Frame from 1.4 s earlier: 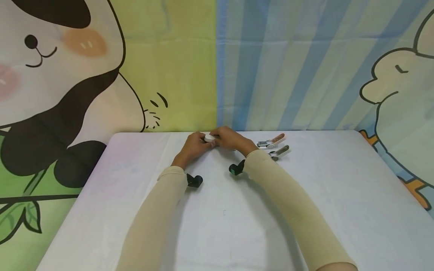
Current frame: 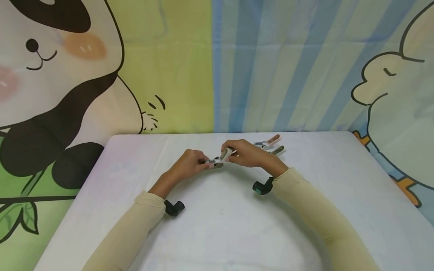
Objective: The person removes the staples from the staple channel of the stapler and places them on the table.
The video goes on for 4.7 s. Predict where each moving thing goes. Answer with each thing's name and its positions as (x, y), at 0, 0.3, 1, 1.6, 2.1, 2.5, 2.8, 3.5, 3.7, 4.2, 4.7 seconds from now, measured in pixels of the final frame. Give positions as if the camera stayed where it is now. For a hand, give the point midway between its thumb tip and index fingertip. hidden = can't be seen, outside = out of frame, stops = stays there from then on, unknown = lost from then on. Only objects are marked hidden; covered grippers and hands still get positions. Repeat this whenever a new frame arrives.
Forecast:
olive green and white stapler: (219, 160) (227, 162) (228, 181) (226, 184) (219, 184) (219, 183) (218, 182) (218, 181) (217, 182) (219, 184) (222, 185)
left hand: (210, 165) (217, 168) (216, 188) stops
right hand: (222, 158) (232, 161) (235, 182) (230, 182) (217, 188) (218, 187) (217, 186) (216, 187) (215, 187) (219, 188) (227, 186)

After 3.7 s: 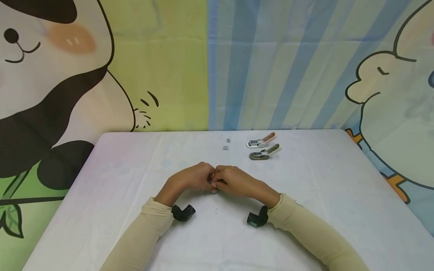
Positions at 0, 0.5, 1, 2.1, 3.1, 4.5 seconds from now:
olive green and white stapler: (213, 181) (214, 183) (218, 184) (225, 183) stops
right hand: (211, 187) (215, 187) (222, 185) (228, 155) (229, 156) (235, 180)

